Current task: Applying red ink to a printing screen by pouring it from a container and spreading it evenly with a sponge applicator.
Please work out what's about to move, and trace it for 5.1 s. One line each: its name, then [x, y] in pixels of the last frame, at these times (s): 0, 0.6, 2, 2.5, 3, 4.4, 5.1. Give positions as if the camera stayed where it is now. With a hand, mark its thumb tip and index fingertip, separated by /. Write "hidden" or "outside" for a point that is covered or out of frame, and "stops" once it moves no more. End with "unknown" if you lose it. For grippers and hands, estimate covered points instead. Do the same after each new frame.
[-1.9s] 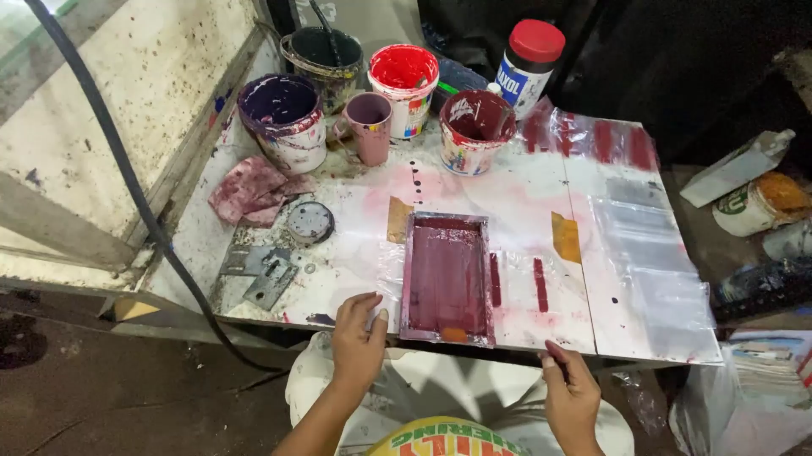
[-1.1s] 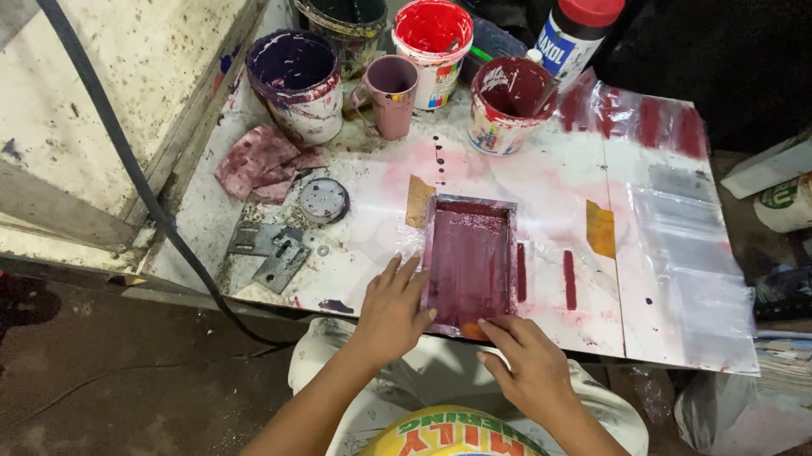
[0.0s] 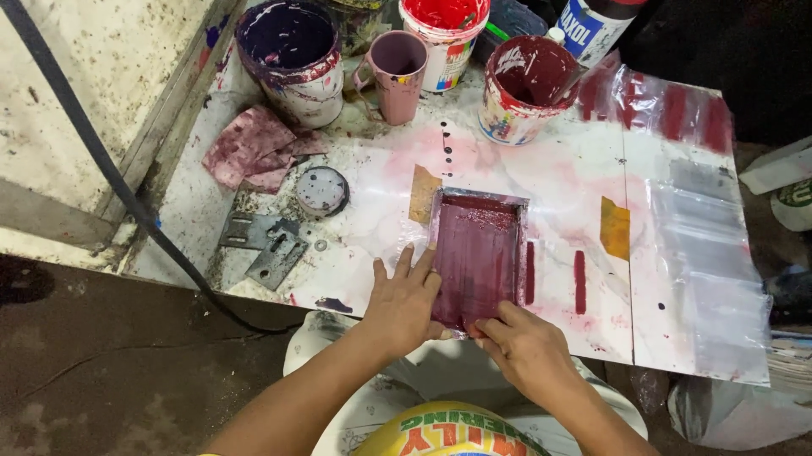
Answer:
small orange ink-stained sponge applicator: [475, 329] [478, 316] [483, 213] [488, 224] [474, 319] [483, 217] [483, 218]
right hand: [482, 337]/[477, 328] [485, 311]/[488, 310] [488, 211]/[494, 212] [496, 228]/[499, 223] [484, 317]/[488, 322] [489, 227]/[495, 218] [495, 220]/[495, 211]

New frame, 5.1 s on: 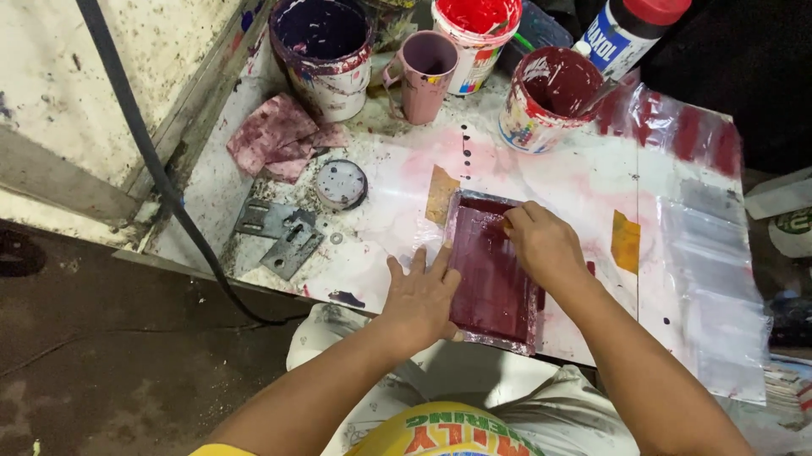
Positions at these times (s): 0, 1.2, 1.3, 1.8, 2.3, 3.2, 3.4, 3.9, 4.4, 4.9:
small orange ink-stained sponge applicator: [502, 224] [500, 224] [499, 226] [490, 299] [497, 224] [489, 305] [504, 257] [494, 244] [490, 322] [501, 217]
right hand: [510, 227]/[511, 219] [506, 226]/[508, 225] [502, 228]/[507, 233] [494, 298]/[503, 306] [502, 226]/[506, 226] [496, 305]/[505, 307] [506, 263]/[511, 257] [497, 244]/[504, 247] [491, 316]/[501, 327] [506, 222]/[508, 218]

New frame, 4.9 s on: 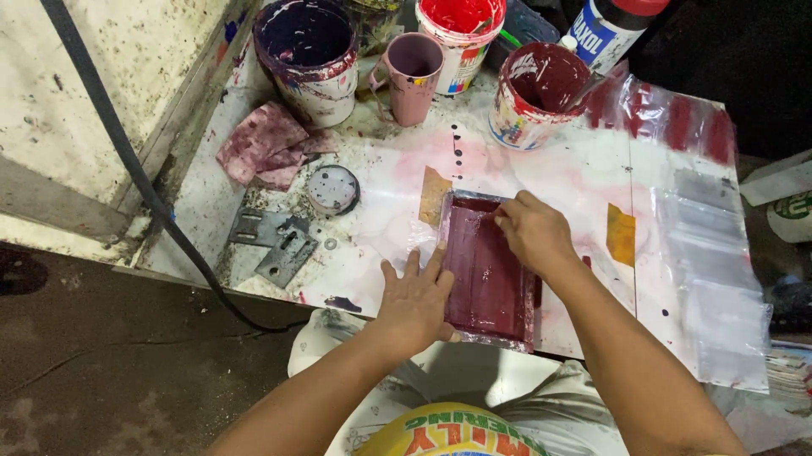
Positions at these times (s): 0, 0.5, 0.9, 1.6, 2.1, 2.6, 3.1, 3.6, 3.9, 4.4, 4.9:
small orange ink-stained sponge applicator: [495, 215] [489, 307] [501, 291] [489, 251] [489, 325] [493, 297] [489, 215] [495, 219] [498, 224] [477, 223] [483, 326]
right hand: [500, 220]/[502, 216] [495, 302]/[506, 313] [501, 294]/[505, 288] [491, 251]/[494, 251] [492, 324]/[500, 330] [495, 280]/[486, 282] [496, 216]/[495, 210] [506, 220]/[504, 217] [506, 226]/[506, 222] [483, 220]/[487, 223] [488, 325]/[501, 334]

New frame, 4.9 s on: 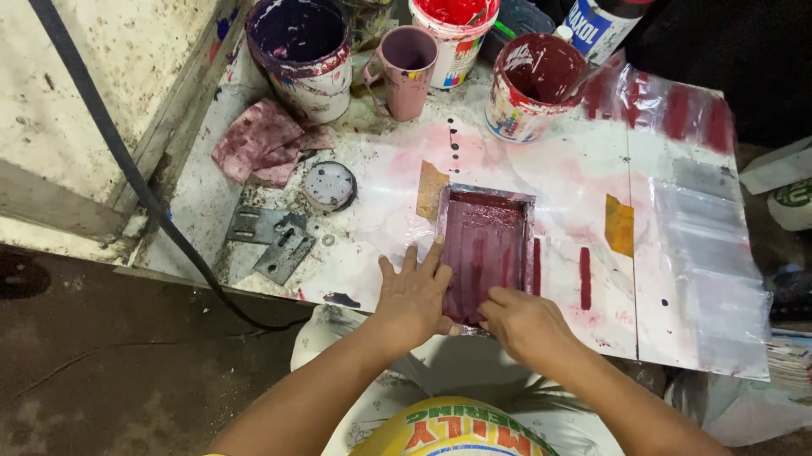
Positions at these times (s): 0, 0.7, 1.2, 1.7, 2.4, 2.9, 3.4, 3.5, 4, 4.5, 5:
small orange ink-stained sponge applicator: [481, 319] [494, 205] [491, 223] [485, 323] [490, 217] [487, 325] [490, 215] [488, 217] [486, 324] [492, 207] [492, 217]
right hand: [485, 317]/[499, 327] [502, 206]/[503, 204] [493, 221]/[499, 221] [492, 317]/[500, 329] [492, 219]/[498, 218] [489, 323]/[496, 327] [495, 218]/[498, 215] [492, 220]/[495, 220] [490, 321]/[496, 326] [498, 208]/[500, 204] [497, 217]/[499, 212]

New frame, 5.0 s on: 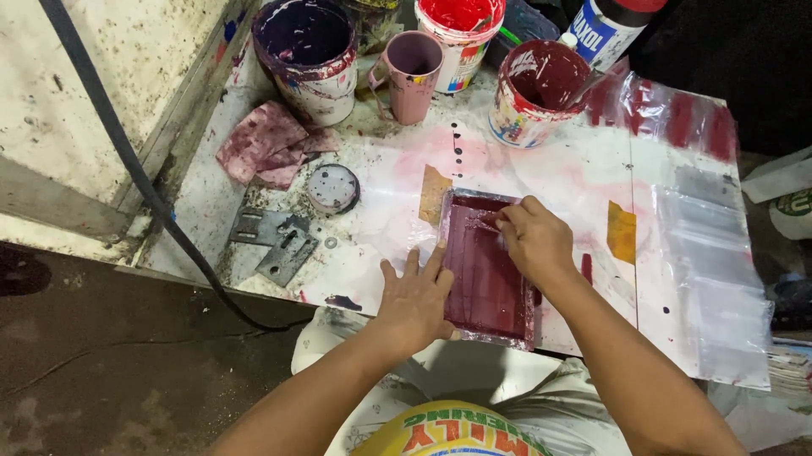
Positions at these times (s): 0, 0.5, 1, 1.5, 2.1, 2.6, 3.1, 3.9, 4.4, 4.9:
small orange ink-stained sponge applicator: [495, 222] [484, 305] [491, 228] [480, 285] [500, 227] [487, 275] [500, 286] [485, 230] [491, 311] [487, 224]
right hand: [500, 222]/[502, 217] [494, 306]/[499, 310] [493, 232]/[495, 224] [480, 283]/[493, 290] [499, 233]/[503, 227] [490, 274]/[500, 277] [500, 285]/[500, 278] [488, 237]/[496, 239] [490, 308]/[498, 304] [492, 225]/[493, 223]

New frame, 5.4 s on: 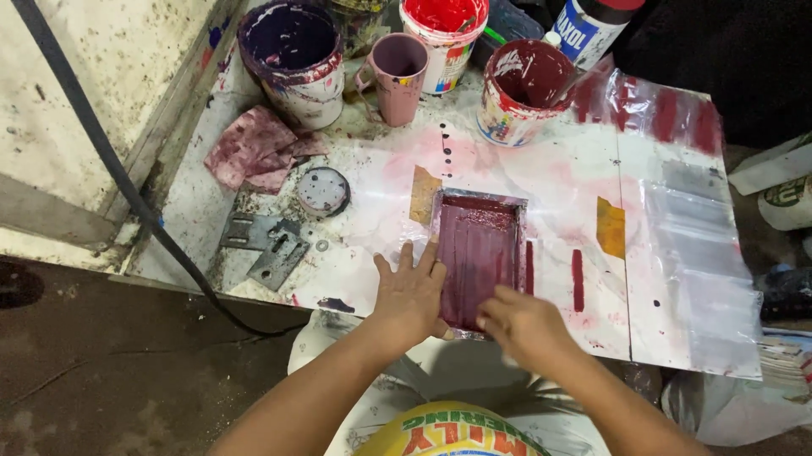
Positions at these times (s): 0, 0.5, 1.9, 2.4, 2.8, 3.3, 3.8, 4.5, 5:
small orange ink-stained sponge applicator: [483, 322] [481, 214] [490, 219] [490, 215] [479, 224] [484, 275] [464, 208] [504, 284] [492, 229]
right hand: [481, 318]/[482, 317] [485, 218]/[488, 213] [492, 219]/[493, 217] [493, 217]/[496, 214] [484, 224]/[487, 226] [482, 272]/[485, 266] [467, 211]/[472, 211] [498, 284]/[506, 280] [490, 229]/[498, 228]

